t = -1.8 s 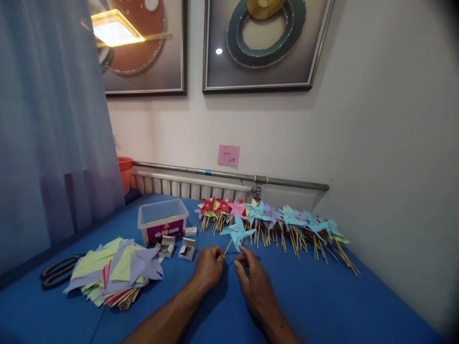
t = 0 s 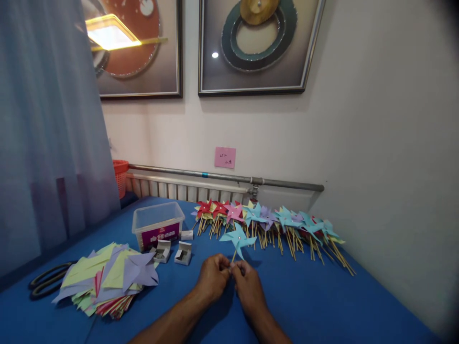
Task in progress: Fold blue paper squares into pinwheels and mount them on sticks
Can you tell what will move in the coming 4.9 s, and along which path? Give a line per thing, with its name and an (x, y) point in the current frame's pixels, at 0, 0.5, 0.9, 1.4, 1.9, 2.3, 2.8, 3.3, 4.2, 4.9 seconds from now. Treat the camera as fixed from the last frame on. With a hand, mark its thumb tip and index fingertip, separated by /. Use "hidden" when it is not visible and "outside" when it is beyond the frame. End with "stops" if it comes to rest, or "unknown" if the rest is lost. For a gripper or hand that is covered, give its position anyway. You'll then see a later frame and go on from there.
light blue paper pinwheel on a stick: (237, 239) (243, 238) (241, 238) (225, 215) (233, 210) stops
left hand: (230, 270)/(230, 269) (228, 270)/(228, 275) (225, 268)/(228, 276) (221, 243)/(223, 247) (229, 232)/(230, 237) (229, 236)/(230, 239) (230, 235)/(231, 239) (228, 234)/(229, 237) (228, 233)/(229, 235) (226, 254)/(225, 258)

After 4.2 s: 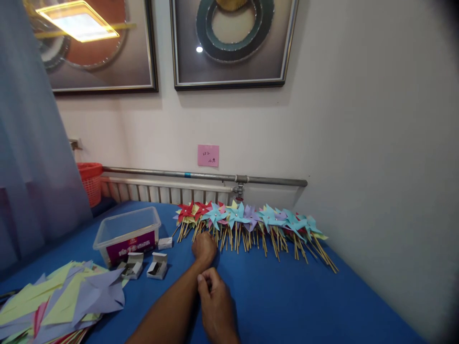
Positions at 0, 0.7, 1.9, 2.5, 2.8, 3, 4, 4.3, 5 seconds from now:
left hand: (210, 237)/(211, 239) (204, 262)/(204, 266) (33, 325)/(35, 310) (35, 325)/(42, 318) (24, 331)/(37, 320) (15, 337)/(31, 322) (39, 325)/(54, 315) (39, 324)/(56, 313) (43, 322)/(59, 313)
right hand: (201, 273)/(197, 284) (209, 268)/(207, 281) (118, 304)/(113, 277) outside/(87, 290) (81, 335)/(92, 289) (87, 318)/(91, 291) (76, 337)/(85, 293) (92, 313)/(85, 297) (107, 288)/(98, 290)

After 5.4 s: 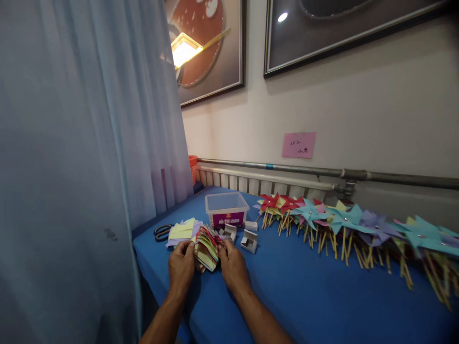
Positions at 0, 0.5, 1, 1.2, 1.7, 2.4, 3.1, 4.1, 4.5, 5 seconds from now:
left hand: (193, 241)/(195, 243) (200, 246)/(201, 250) (193, 246)/(198, 245) (194, 241)/(197, 246) (199, 246)/(199, 246) (197, 254)/(205, 244) (203, 250)/(208, 243) (202, 253)/(208, 252) (196, 252)/(201, 254) (202, 251)/(204, 254)
right hand: (221, 244)/(214, 242) (221, 243)/(215, 242) (222, 243)/(215, 242) (222, 243)/(215, 242) (222, 243)/(215, 241) (214, 247)/(213, 240) (211, 259)/(210, 238) (216, 254)/(211, 244) (219, 248)/(212, 244) (220, 246)/(214, 245)

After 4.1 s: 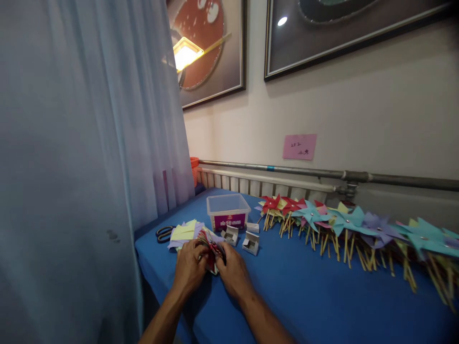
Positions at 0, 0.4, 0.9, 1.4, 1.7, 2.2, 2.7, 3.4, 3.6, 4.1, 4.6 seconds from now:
light blue paper square: hidden hidden hidden (211, 246) (212, 255) (211, 259) (200, 255) (184, 249) (172, 231) (269, 229) (315, 261)
left hand: (203, 255)/(210, 254) (197, 254)/(203, 256) (203, 253)/(206, 256) (203, 247)/(207, 246) (209, 245)/(206, 246) (209, 248)/(208, 255) (205, 255)/(207, 255) (178, 243)/(179, 246) (174, 236)/(175, 236) (265, 232)/(265, 237) (300, 269)/(315, 267)
right hand: (218, 256)/(213, 246) (220, 250)/(214, 246) (222, 248)/(216, 247) (220, 249)/(215, 247) (219, 248)/(215, 248) (220, 248)/(214, 247) (217, 261)/(209, 250) (219, 254)/(212, 254) (209, 269)/(205, 261) (293, 256)/(286, 253) (330, 258)/(313, 253)

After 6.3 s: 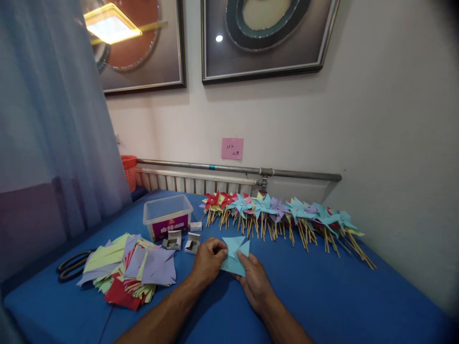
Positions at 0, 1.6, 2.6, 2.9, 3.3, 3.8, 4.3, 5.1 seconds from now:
left hand: (225, 249)/(227, 252) (231, 250)/(224, 254) (230, 255)/(222, 257) (230, 256)/(222, 258) (231, 257)/(222, 258) (232, 256)/(223, 258) (233, 252)/(224, 258) (232, 247)/(220, 256)
right hand: (234, 248)/(232, 248) (230, 251)/(227, 251) (243, 240)/(231, 245) (239, 244)/(234, 245) (232, 251)/(235, 249) stops

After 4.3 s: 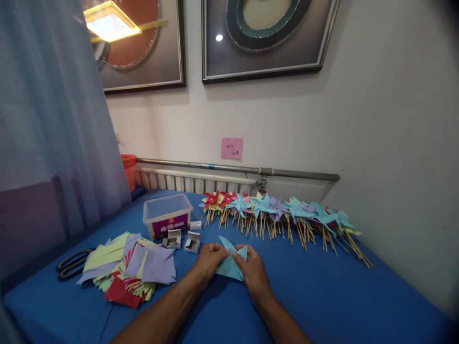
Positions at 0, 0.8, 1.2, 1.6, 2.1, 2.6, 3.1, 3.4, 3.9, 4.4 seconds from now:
light blue paper square: (232, 259) (231, 259) (231, 261) (231, 261) (231, 260) (224, 251) (222, 248) (227, 252) (231, 256) (231, 256)
left hand: (233, 250)/(223, 256) (232, 245)/(220, 255) (227, 246)/(221, 255) (227, 247)/(222, 256) (232, 258)/(223, 257) (222, 248)/(220, 247) (220, 246)/(217, 245) (227, 253)/(221, 252) (231, 255)/(225, 256) (231, 255)/(225, 256)
right hand: (232, 250)/(235, 248) (232, 251)/(235, 249) (229, 252)/(234, 251) (229, 253)/(233, 251) (231, 254)/(234, 250) (232, 249)/(229, 244) (232, 250)/(235, 236) (230, 250)/(238, 234) (234, 247)/(236, 240) (230, 250)/(235, 240)

